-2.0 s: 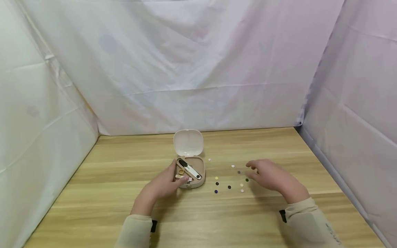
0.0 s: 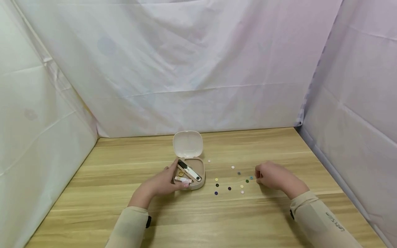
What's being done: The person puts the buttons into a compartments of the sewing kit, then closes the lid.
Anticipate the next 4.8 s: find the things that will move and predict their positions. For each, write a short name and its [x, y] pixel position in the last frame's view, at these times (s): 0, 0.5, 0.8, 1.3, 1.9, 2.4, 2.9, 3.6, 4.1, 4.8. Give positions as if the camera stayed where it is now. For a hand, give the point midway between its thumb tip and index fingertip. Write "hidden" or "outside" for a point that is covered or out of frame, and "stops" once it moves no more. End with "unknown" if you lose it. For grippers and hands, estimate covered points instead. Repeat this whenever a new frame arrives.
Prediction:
right hand: [260, 182] [259, 182] [259, 182] [253, 176] [227, 172] [207, 168] [205, 171] [204, 171] [204, 170] [216, 165]

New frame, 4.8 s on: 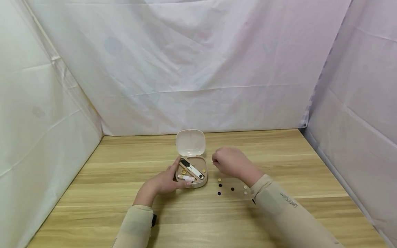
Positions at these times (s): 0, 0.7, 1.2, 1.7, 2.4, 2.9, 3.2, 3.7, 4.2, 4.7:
right hand: [218, 165] [241, 174] [253, 176] [259, 179] [259, 181] [257, 181] [257, 181] [259, 180] [258, 179] [253, 172]

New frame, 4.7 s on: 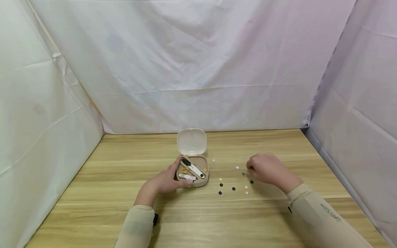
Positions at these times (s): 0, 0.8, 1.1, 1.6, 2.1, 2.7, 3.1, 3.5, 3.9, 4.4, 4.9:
right hand: [255, 172] [246, 166] [240, 164] [226, 163] [210, 166] [207, 167] [205, 168] [210, 164] [220, 156] [246, 165] [260, 180]

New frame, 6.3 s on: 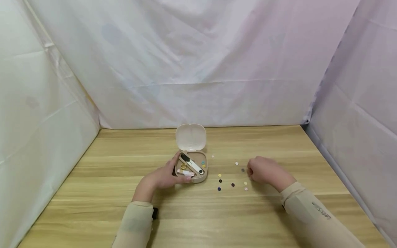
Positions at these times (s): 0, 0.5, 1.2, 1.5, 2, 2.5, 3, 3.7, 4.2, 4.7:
dark green button: hidden hidden [241, 168] [228, 163] [211, 156] [204, 157] stops
right hand: [256, 179] [254, 180] [244, 170] [232, 164] [214, 156] [206, 159] [206, 160] [206, 159] [210, 159] [224, 163]

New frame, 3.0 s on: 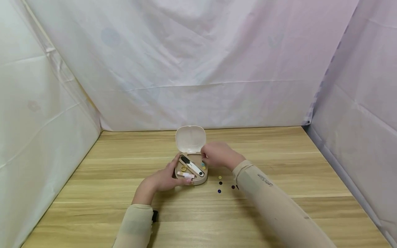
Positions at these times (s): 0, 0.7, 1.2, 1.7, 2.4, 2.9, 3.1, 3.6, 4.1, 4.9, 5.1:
cream button: [246, 185] [246, 185] [246, 185] [246, 185] [246, 185] hidden hidden hidden hidden [239, 177] [234, 174]
right hand: [205, 161] [205, 160] [210, 161] [224, 165] [243, 179] [251, 185] [250, 186] [248, 191] [251, 188] [246, 180] [241, 177]

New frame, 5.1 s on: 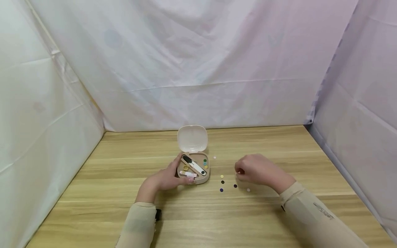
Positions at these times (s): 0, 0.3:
cream button: [236, 173] [225, 166]
right hand: [243, 175] [229, 169]

